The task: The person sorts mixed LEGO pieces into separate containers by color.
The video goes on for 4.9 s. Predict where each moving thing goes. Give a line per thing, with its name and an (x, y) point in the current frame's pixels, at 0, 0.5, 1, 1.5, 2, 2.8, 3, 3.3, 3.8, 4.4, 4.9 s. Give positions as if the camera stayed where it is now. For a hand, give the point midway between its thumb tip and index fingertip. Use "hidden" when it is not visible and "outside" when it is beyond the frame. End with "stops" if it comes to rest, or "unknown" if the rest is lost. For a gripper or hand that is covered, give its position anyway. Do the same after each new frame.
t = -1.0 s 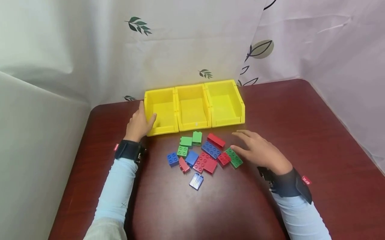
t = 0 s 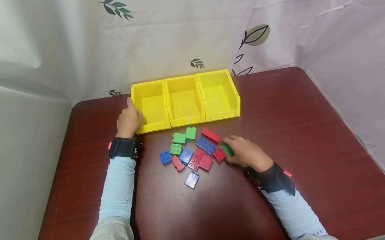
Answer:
dark green long brick: (227, 149) (227, 150) (229, 148) (221, 100) (209, 84) (211, 94) (211, 94) (211, 95) (207, 95) stops
right hand: (225, 154) (225, 155) (227, 151) (221, 102) (209, 83) (208, 91) (208, 91) (207, 91) (207, 91) (212, 158) (217, 161)

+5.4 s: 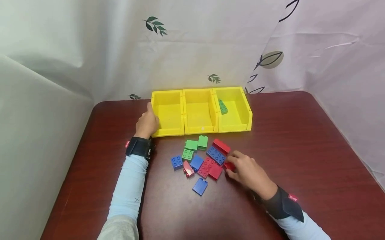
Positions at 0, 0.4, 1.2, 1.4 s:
small red square brick: (229, 166) (234, 153) (223, 94) (216, 84)
right hand: (228, 169) (232, 156) (222, 95) (215, 89)

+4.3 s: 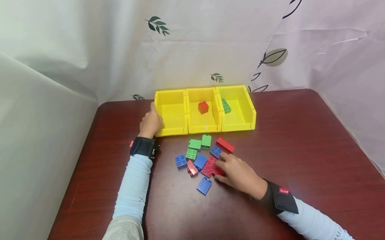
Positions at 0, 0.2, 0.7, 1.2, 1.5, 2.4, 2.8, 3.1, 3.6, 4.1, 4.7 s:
tall red square brick: (218, 171) (218, 172) (218, 171) (211, 123) (197, 100) (196, 103) (194, 104) (193, 113) stops
right hand: (217, 176) (216, 176) (216, 175) (210, 128) (200, 99) (199, 98) (197, 98) (193, 94) (197, 128) (207, 167) (209, 170)

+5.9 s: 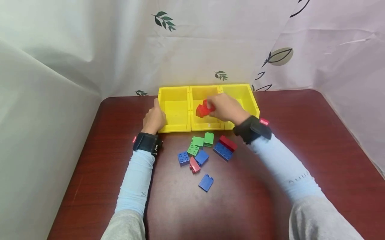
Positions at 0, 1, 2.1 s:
red eight-stud brick: (206, 107) (200, 102) (201, 102)
right hand: (211, 114) (207, 100) (210, 104)

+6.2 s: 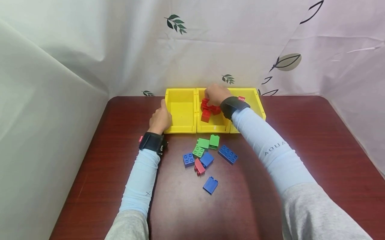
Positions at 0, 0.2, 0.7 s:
right hand: (209, 102) (209, 102) (208, 116)

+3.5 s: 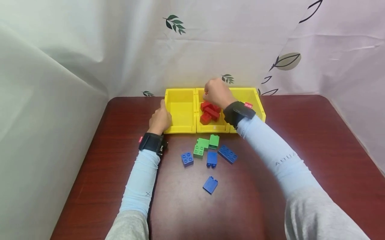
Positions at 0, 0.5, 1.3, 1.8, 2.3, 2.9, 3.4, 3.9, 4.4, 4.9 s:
narrow glossy red brick: (206, 93) (205, 97) (203, 102) (207, 102) stops
long blue eight-stud brick: (227, 154) (227, 154) (227, 154) (227, 154) (227, 154) (224, 152) (224, 152) (215, 137) (175, 104) hidden
right hand: (207, 95) (205, 99) (203, 100) (206, 117) (221, 150) (225, 157) (225, 157) (214, 140) (179, 108) (170, 100)

